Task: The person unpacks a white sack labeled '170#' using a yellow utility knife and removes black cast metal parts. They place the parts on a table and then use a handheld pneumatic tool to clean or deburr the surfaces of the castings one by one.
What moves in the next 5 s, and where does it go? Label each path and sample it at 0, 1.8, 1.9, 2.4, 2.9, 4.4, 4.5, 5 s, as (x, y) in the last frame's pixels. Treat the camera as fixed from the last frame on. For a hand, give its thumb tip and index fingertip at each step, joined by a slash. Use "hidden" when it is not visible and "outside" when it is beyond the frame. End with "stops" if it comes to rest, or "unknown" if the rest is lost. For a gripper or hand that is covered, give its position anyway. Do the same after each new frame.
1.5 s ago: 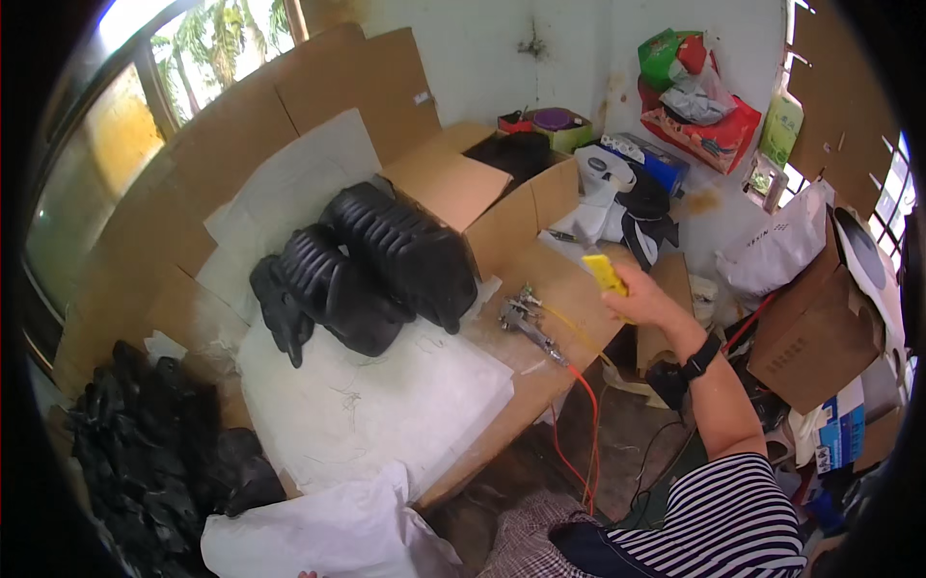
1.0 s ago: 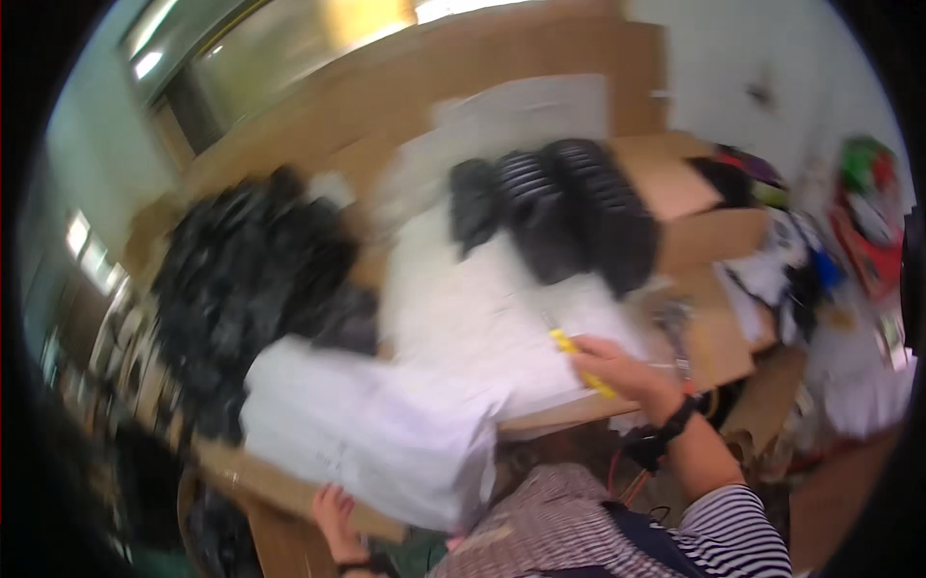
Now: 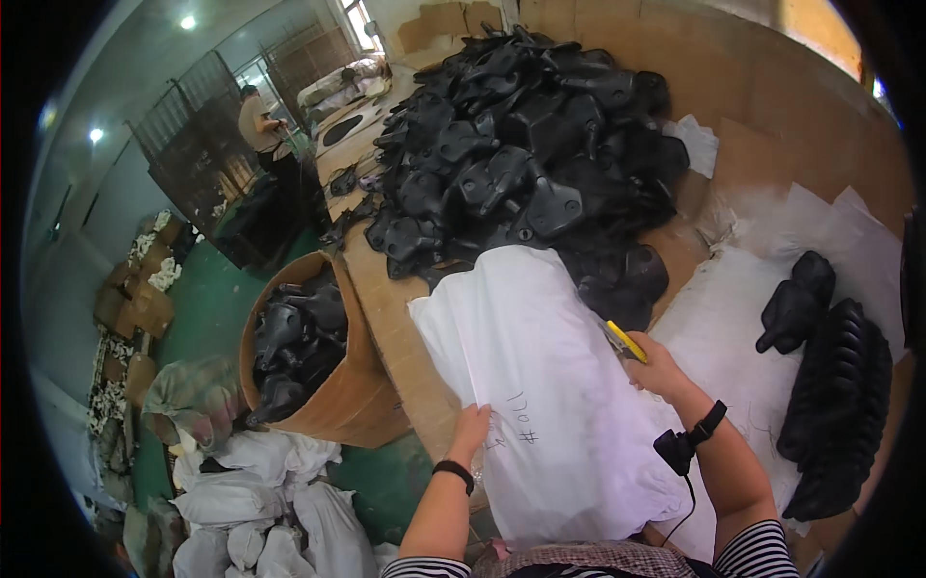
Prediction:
yellow utility knife: (622, 341) (408, 440) (376, 420) (387, 392) outside (569, 576) (573, 574) outside
white sack labeled 170#: (543, 390) (497, 385) (491, 375) (475, 390) (505, 413) (506, 446) (508, 445) (518, 456)
left hand: (486, 405)/(481, 412) (411, 381)/(410, 386) (402, 388)/(402, 392) (371, 381)/(376, 386) (379, 396)/(378, 395) (470, 549)/(472, 548) (467, 549)/(471, 547) (496, 495)/(494, 497)
right hand: (626, 365)/(622, 338) (426, 463)/(410, 431) (388, 442)/(378, 418) (404, 418)/(401, 404) outside outside outside/(584, 577) outside

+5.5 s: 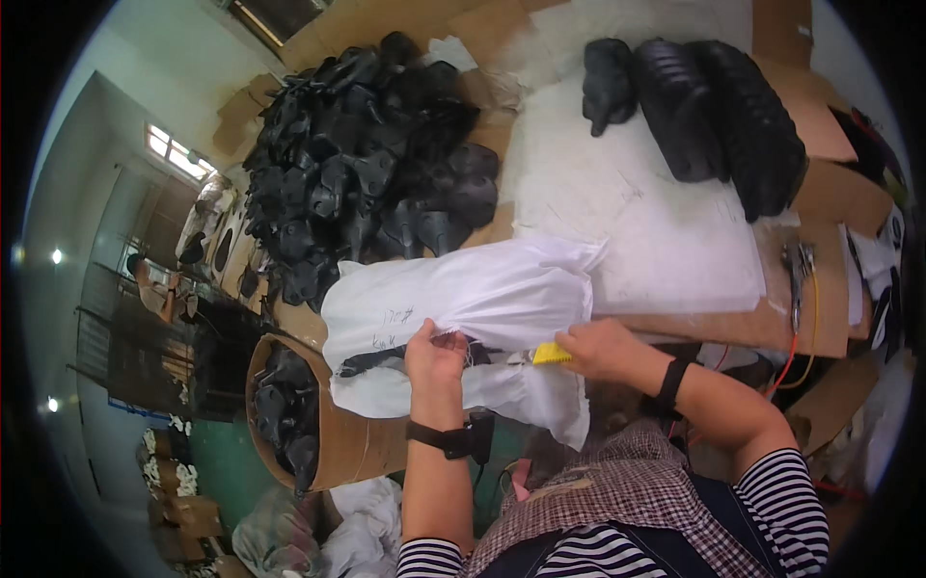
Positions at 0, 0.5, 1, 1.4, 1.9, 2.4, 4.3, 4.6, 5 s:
yellow utility knife: (547, 353) (563, 292) (598, 202) (542, 226) (529, 187) (554, 166) (792, 302) (852, 274) (852, 274)
white sack labeled 170#: (463, 321) (475, 278) (472, 280) (463, 280) (459, 255) (453, 245) (497, 300) (471, 273) (455, 264)
left hand: (425, 317)/(436, 316) (489, 266)/(502, 274) (467, 265)/(471, 278) (441, 252)/(445, 260) (402, 206)/(404, 217) (346, 188)/(349, 192) (330, 354)/(337, 355) (492, 323)/(478, 315) (568, 339)/(538, 320)
right hand: (565, 366)/(570, 344) (580, 294)/(584, 275) (609, 202)/(610, 190) (555, 227)/(550, 213) (539, 186)/(540, 176) (550, 169)/(560, 160) (768, 300)/(775, 283) (702, 214)/(690, 185) (591, 272)/(572, 263)

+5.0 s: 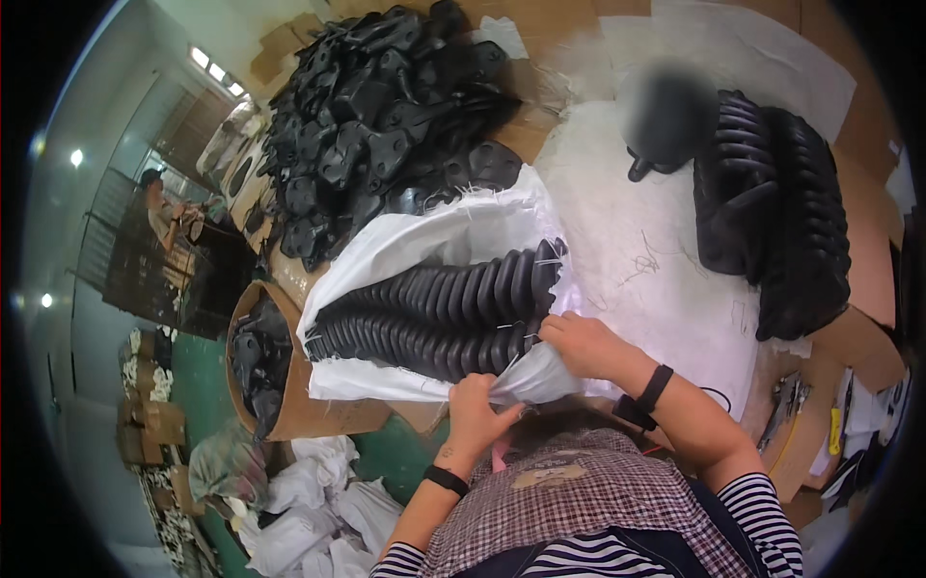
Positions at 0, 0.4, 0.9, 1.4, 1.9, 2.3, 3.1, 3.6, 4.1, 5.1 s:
white sack labeled 170#: (434, 289) (448, 294) (438, 300) (442, 276) (533, 213) stops
shorter stack of black parts: (492, 306) (492, 306) (492, 306) (492, 306) (511, 336) (525, 346) (509, 306) (580, 169) (602, 132) (610, 152)
left hand: (519, 406)/(495, 378) (555, 401)/(547, 393) (568, 451)/(565, 414) (470, 381)/(473, 375) (456, 331)/(423, 321) (469, 321)/(438, 314) (450, 285)/(398, 249) (536, 111)/(503, 63) (569, 80)/(585, 94) (552, 83)/(574, 91)
right hand: (565, 349)/(547, 335) (580, 372)/(576, 364) (594, 369)/(591, 366) (603, 321)/(598, 325) (569, 324)/(566, 316) (577, 328)/(574, 325) (603, 332)/(558, 319) (607, 251)/(662, 194) (581, 171)/(636, 150) (582, 183)/(632, 159)

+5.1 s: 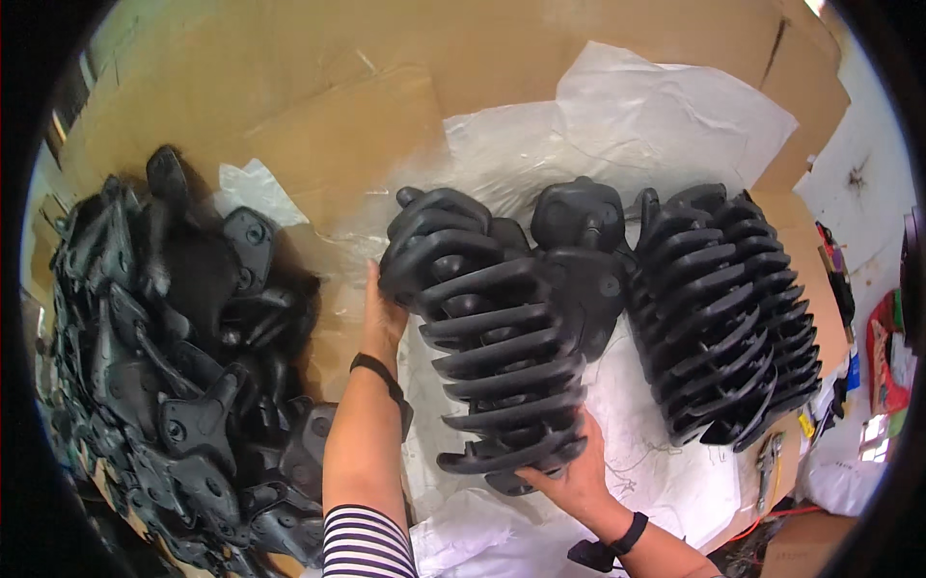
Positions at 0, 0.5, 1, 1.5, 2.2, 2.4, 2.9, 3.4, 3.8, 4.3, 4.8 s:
white sack labeled 170#: (477, 542) (477, 542) (477, 542) (477, 542) (409, 575) outside (474, 554) (474, 554) (474, 554) (441, 570) outside
shorter stack of black parts: (492, 340) (491, 341) (473, 324) (500, 340) (490, 350) (497, 345) (469, 329) (476, 331) (476, 346) (483, 345) (483, 345)
left hand: (366, 260)/(400, 253) (420, 280)/(433, 276) (389, 253)/(384, 246) (531, 368)/(457, 285) (522, 432)/(433, 404) (527, 439)/(436, 415) (478, 432)/(413, 408) (500, 420)/(441, 396) (531, 439)/(473, 413) outside outside
right hand: (521, 474)/(578, 405) (526, 467)/(555, 421) (517, 453)/(574, 376) (520, 471)/(578, 401) (525, 574)/(520, 553) (536, 576)/(518, 565) (523, 465)/(522, 423) (533, 461)/(534, 422) (581, 494)/(578, 466) (581, 545)/(572, 524) outside

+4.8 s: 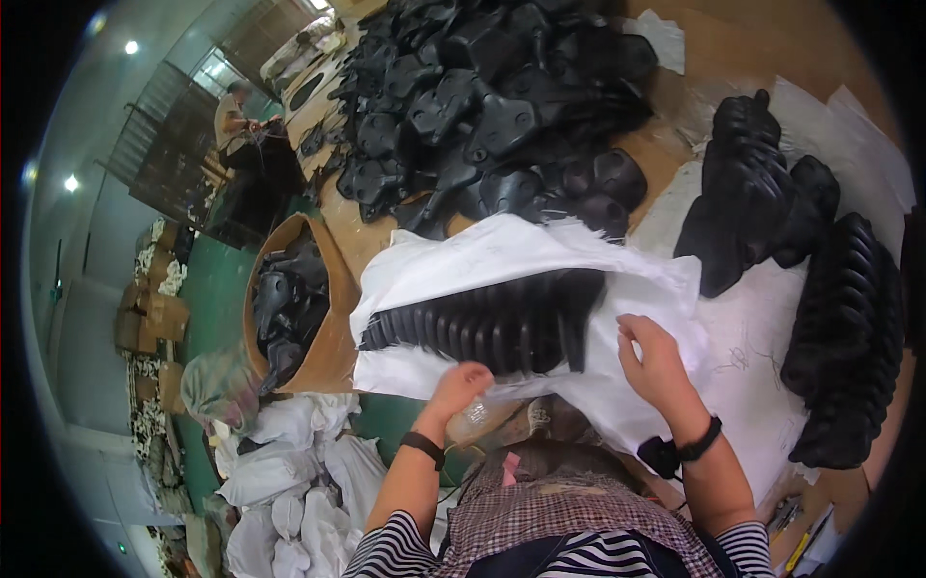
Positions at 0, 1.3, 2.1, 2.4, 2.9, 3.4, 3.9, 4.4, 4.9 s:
white sack labeled 170#: (528, 311) (590, 340) stops
longer stack of black parts: (485, 325) (488, 342) (480, 369) (499, 391) (799, 418) (788, 383) (774, 348) (764, 343) (761, 339)
single black saddle-shaped part: hidden hidden (593, 367) (642, 401) (764, 554) (739, 524) (716, 449) stops
black saddle-shaped part: hidden hidden hidden hidden (813, 230) (821, 249) (824, 241) (826, 231) (829, 228)
left hand: (487, 380)/(485, 375) (427, 330)/(415, 307) (409, 369)/(387, 343) (384, 388)/(344, 344) (794, 341)/(817, 271) (793, 296)/(814, 258) (787, 262)/(775, 204) (818, 247)/(808, 219) (809, 229)/(812, 217)
right hand: (626, 342)/(630, 320) (552, 326)/(543, 334) (574, 406)/(573, 379) (603, 462)/(611, 396) (696, 516)/(743, 477) (695, 467)/(741, 461) (696, 433)/(753, 444) (692, 439)/(747, 441) (696, 441)/(747, 439)

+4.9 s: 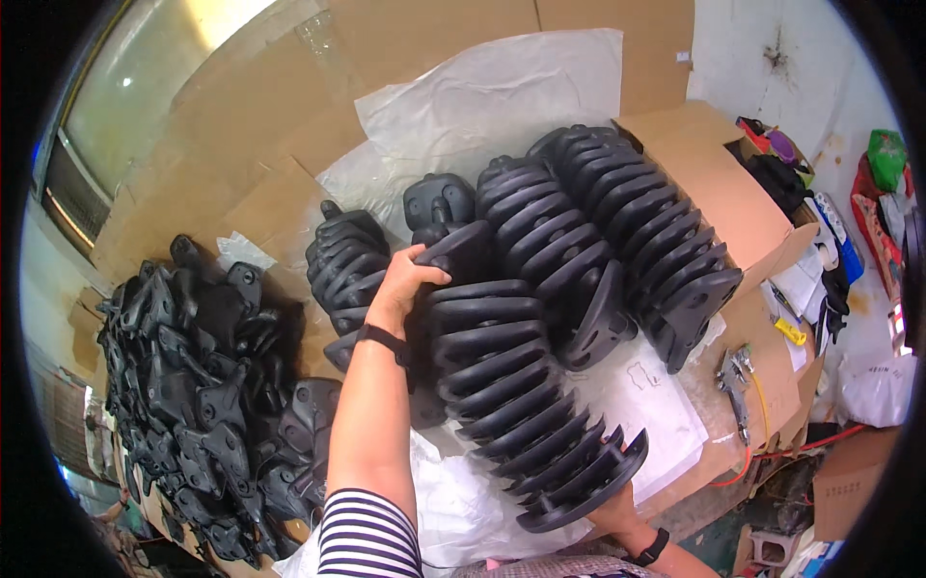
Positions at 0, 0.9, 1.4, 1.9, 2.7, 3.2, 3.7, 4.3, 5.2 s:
white sack labeled 170#: (441, 506) (441, 506) (441, 506) (441, 506) (441, 506) (441, 506) (441, 506) (441, 506) outside
longer stack of black parts: (514, 397) (502, 404) (543, 437) (556, 446) (548, 443) (550, 444) (542, 455) (525, 461) (459, 508)
single black saddle-shaped part: (590, 487) (597, 454) (661, 459) (606, 350) (598, 347) (581, 312) (611, 328) (584, 338) hidden
left hand: (444, 275)/(443, 253) (369, 349)/(332, 344) (554, 491)/(486, 472) (555, 497)/(488, 488) (567, 490)/(501, 481) (569, 487)/(511, 474) (571, 488)/(516, 476) (564, 490)/(515, 478) outside
right hand: (563, 511)/(609, 442) (569, 490)/(608, 440) (616, 466)/(634, 437) (638, 360)/(661, 315) (592, 288)/(575, 269) (616, 391)/(617, 366) (627, 321)/(617, 321) (599, 316)/(590, 260) outside

